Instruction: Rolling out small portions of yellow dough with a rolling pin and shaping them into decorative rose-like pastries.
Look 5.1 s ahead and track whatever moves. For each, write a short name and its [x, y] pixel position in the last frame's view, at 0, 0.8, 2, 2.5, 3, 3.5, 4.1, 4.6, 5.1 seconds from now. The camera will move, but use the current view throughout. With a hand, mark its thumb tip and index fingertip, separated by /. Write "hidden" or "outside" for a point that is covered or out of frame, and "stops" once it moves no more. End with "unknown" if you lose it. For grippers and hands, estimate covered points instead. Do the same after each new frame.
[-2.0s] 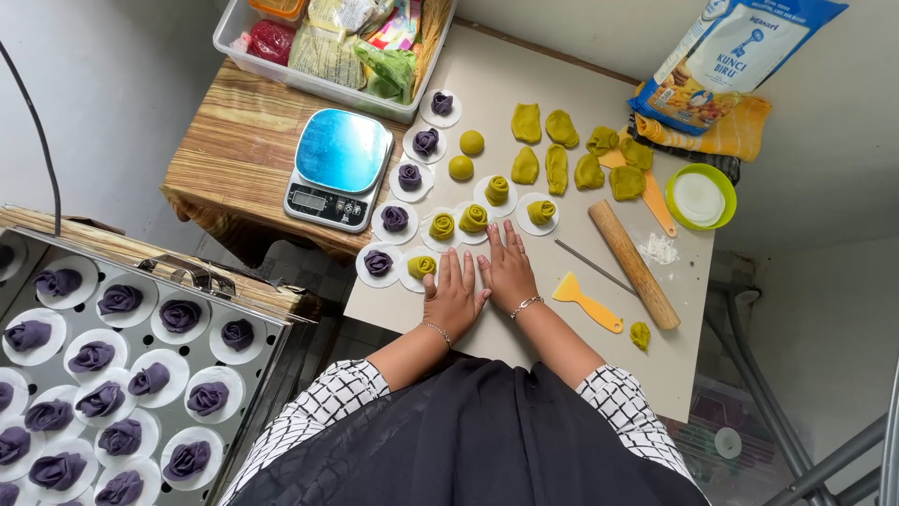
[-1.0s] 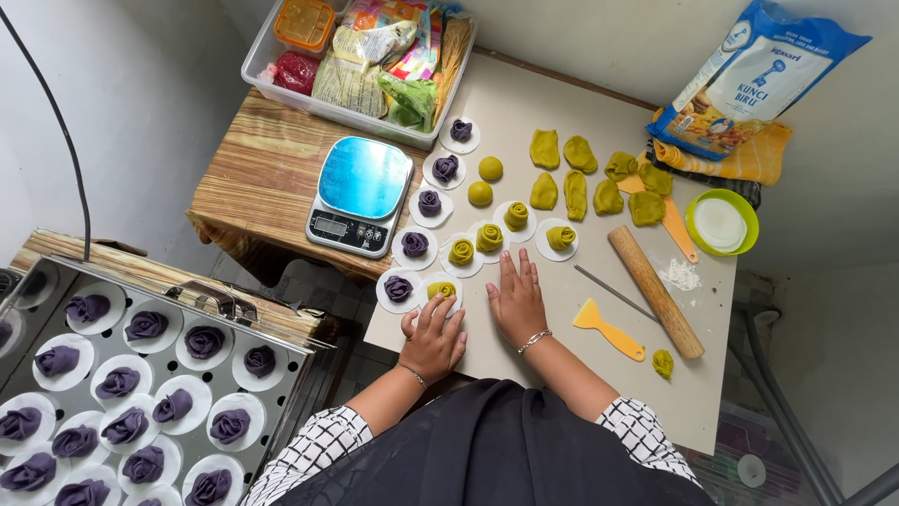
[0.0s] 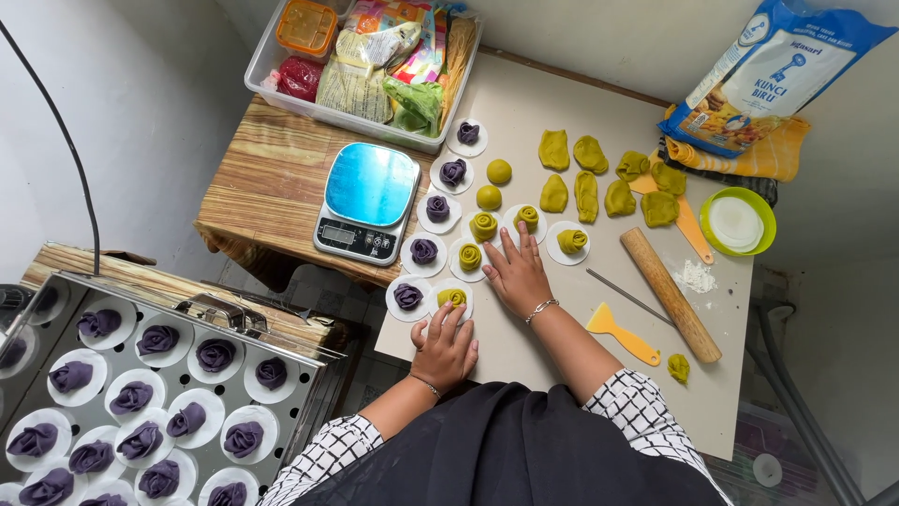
yellow dough portion: [499, 171] [499, 171] [523, 231] [551, 330] [554, 327] [566, 333] [558, 326] stops
wooden rolling pin: [670, 295] [670, 295] [670, 295] [670, 295] [670, 295] [670, 295] [669, 288] [667, 285] [563, 314]
orange plastic dough scraper: [622, 335] [622, 335] [622, 335] [622, 335] [628, 339] [647, 357] [670, 369] stops
left hand: [474, 341]/[470, 323] [476, 341]/[476, 314] [478, 344]/[479, 311] [479, 341]/[482, 316] [540, 349]/[544, 318] [551, 341]/[570, 324] [554, 345]/[555, 316] [554, 343]/[552, 319] [550, 342]/[547, 318]
right hand: [483, 266]/[485, 244] [516, 189]/[520, 171] [516, 238]/[523, 218] [548, 338]/[549, 316] [634, 342]/[636, 361] [633, 376]/[640, 360] [674, 323]/[695, 309] [672, 324]/[695, 310] [592, 346]/[595, 321]

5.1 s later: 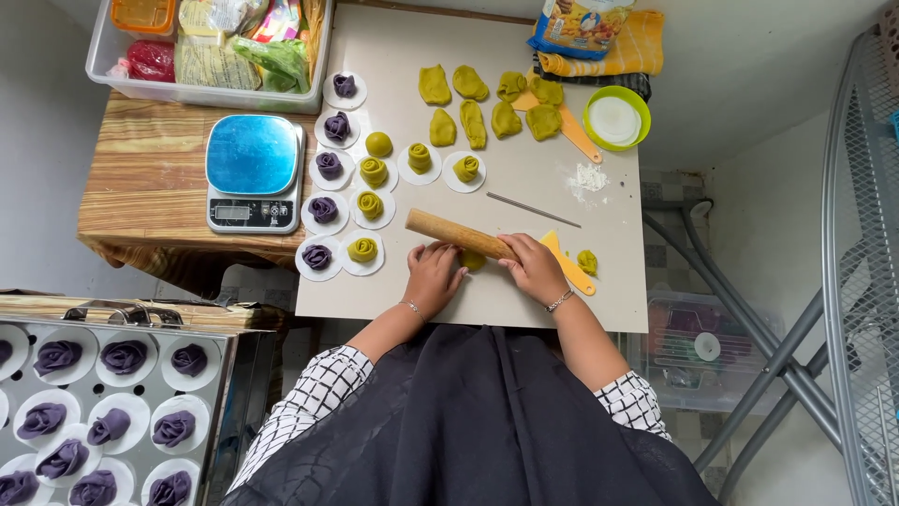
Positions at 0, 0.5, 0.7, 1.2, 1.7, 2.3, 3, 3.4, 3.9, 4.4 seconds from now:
wooden rolling pin: [469, 239] [469, 266] [470, 263] [470, 239] [470, 263] [471, 248] [469, 232] [467, 263] [470, 233] [470, 263]
left hand: [466, 269]/[459, 248] [451, 254]/[435, 230] [453, 247]/[439, 218] [452, 207]/[438, 175] [450, 252]/[436, 222] [450, 225]/[436, 191] [451, 193]/[438, 157] [449, 265]/[433, 229] [453, 195]/[435, 160] [450, 271]/[434, 235]
right hand: [501, 261]/[499, 237] [493, 277]/[487, 257] [491, 273]/[486, 250] [489, 214]/[504, 185] [490, 259]/[496, 229] [493, 235]/[503, 204] [497, 201]/[510, 171] [488, 270]/[492, 238] [495, 203]/[507, 173] [491, 275]/[498, 241]

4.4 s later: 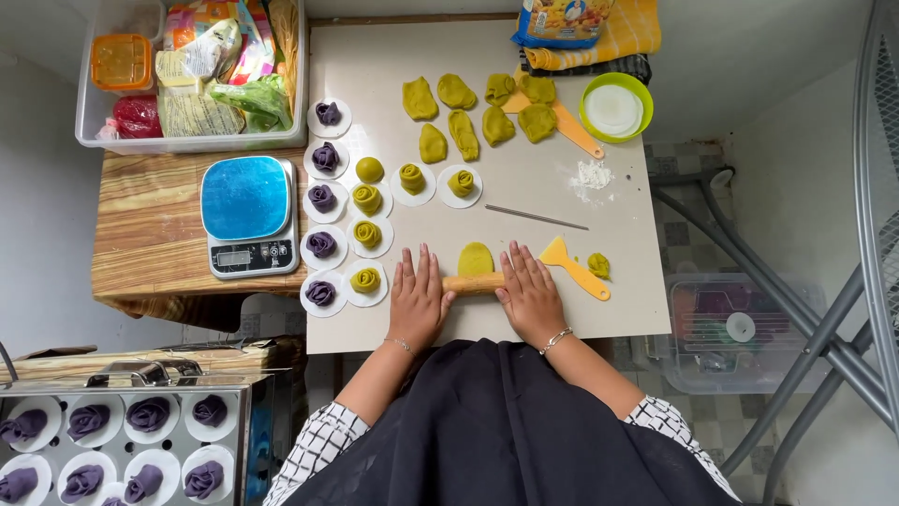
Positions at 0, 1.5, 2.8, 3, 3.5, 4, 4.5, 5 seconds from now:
wooden rolling pin: [473, 282] [473, 277] [472, 245] [472, 260] [471, 257] [474, 281] [476, 255] [475, 258]
left hand: [455, 293]/[434, 256] [451, 282]/[433, 249] [452, 218]/[431, 183] [452, 252]/[433, 218] [451, 246]/[433, 213] [454, 302]/[437, 264] [455, 246]/[436, 213] [453, 258]/[436, 224]
right hand: [498, 291]/[501, 256] [497, 288]/[501, 252] [494, 217]/[501, 186] [494, 254]/[500, 221] [491, 249]/[501, 217] [510, 285]/[517, 256] [504, 231]/[517, 201] [505, 240]/[515, 208]

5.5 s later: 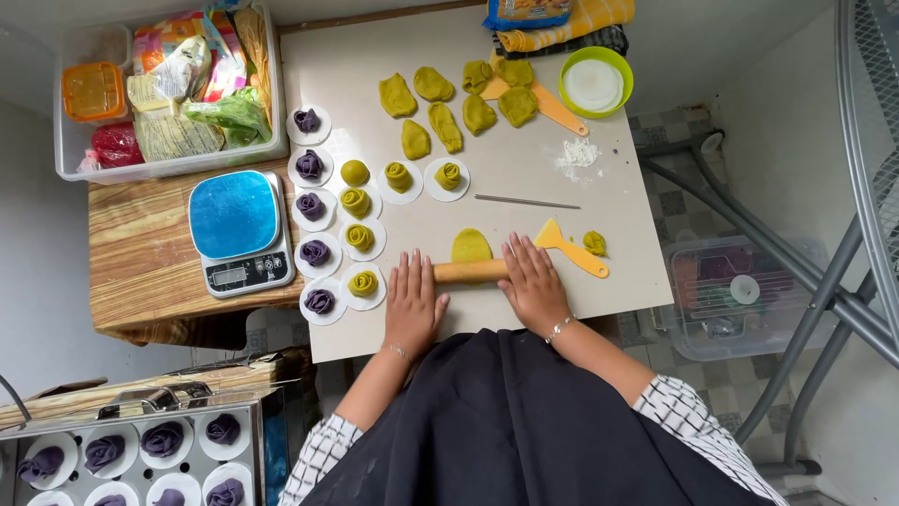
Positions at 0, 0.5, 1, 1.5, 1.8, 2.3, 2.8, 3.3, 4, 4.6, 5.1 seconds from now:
wooden rolling pin: [468, 271] [463, 233] [463, 251] [462, 259] [461, 251] [462, 268] [461, 246] [464, 259] [467, 276] [464, 283] [459, 243]
left hand: [449, 294]/[428, 259] [439, 216]/[411, 186] [442, 259]/[420, 225] [442, 278]/[421, 244] [440, 260]/[418, 228] [437, 291]/[424, 259] [438, 223]/[425, 195] [447, 253]/[431, 223] [451, 294]/[434, 256] [451, 313]/[434, 273] [439, 222]/[417, 192]
right hand: [501, 283]/[502, 247] [488, 198]/[499, 164] [492, 239]/[498, 205] [494, 260]/[498, 225] [491, 241]/[498, 208] [496, 287]/[500, 252] [481, 217]/[489, 186] [491, 258]/[497, 221] [502, 297]/[503, 258] [504, 319]/[502, 275] [488, 225]/[495, 194]

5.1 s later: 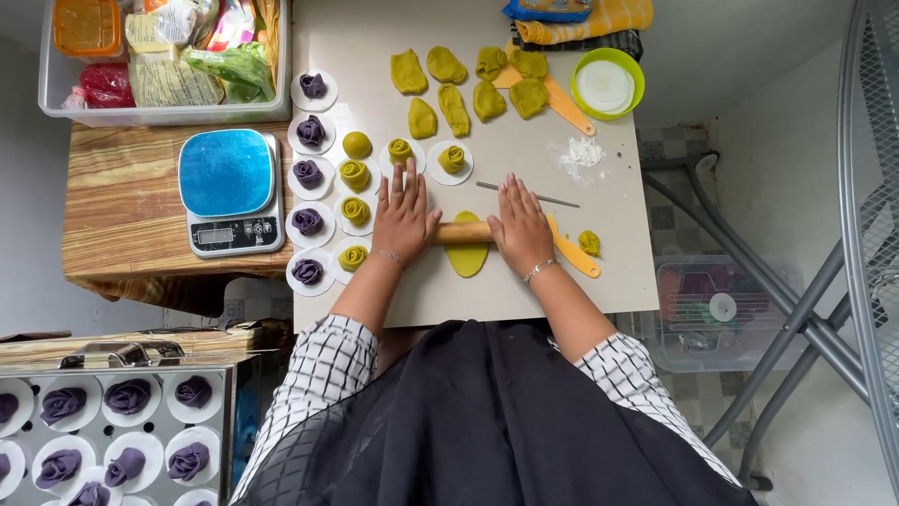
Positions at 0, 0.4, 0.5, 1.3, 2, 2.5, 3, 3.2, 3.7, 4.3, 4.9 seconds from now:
wooden rolling pin: [459, 232] [460, 267] [463, 256] [463, 255] [464, 257] [461, 227] [460, 220] [459, 214] [461, 232] [462, 248] [461, 239]
left hand: [442, 209]/[422, 175] [445, 297]/[432, 257] [445, 269]/[430, 229] [443, 272]/[429, 232] [442, 279]/[430, 241] [437, 209]/[417, 175] [436, 204]/[412, 171] [434, 189]/[410, 155] [438, 231]/[419, 197] [441, 273]/[422, 235] [438, 251]/[422, 216]
right hand: [490, 217]/[500, 187] [501, 301]/[500, 263] [496, 274]/[499, 238] [495, 277]/[499, 239] [497, 282]/[501, 246] [491, 221]/[500, 187] [490, 207]/[501, 174] [489, 193]/[500, 162] [494, 235]/[503, 202] [497, 280]/[504, 243] [491, 264]/[500, 227]

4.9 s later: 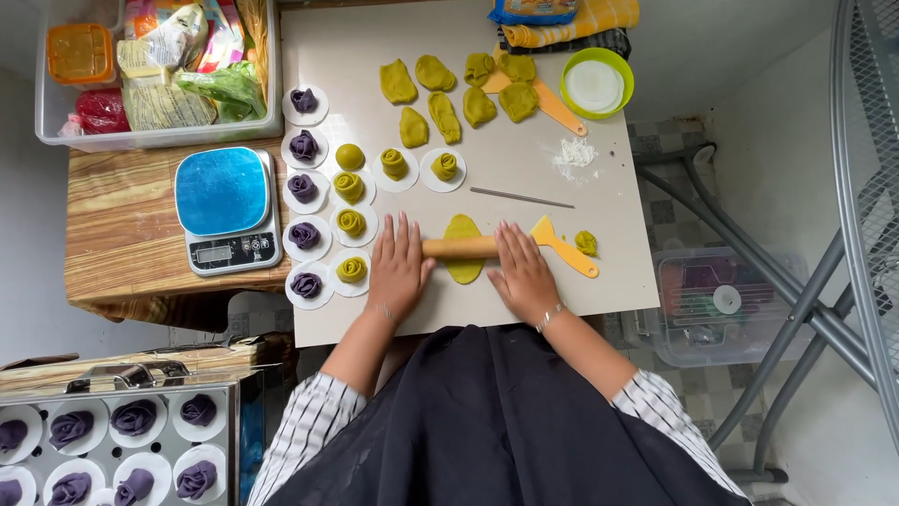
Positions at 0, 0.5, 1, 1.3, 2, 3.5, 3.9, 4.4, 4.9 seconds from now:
wooden rolling pin: [457, 247] [454, 248] [457, 272] [454, 239] [456, 252] [456, 251] [456, 271] [454, 240] [455, 265]
left hand: [434, 261]/[416, 227] [430, 219]/[425, 190] [437, 273]/[426, 239] [432, 209]/[414, 178] [433, 231]/[418, 200] [434, 235]/[417, 206] [440, 284]/[426, 248] [432, 218]/[412, 188] [436, 275]/[422, 237]
right hand: [487, 271]/[495, 234] [476, 212]/[486, 180] [484, 281]/[486, 246] [479, 212]/[490, 179] [483, 232]/[490, 200] [482, 229]/[491, 202] [488, 281]/[491, 248] [479, 210]/[488, 179] [484, 275]/[489, 239]

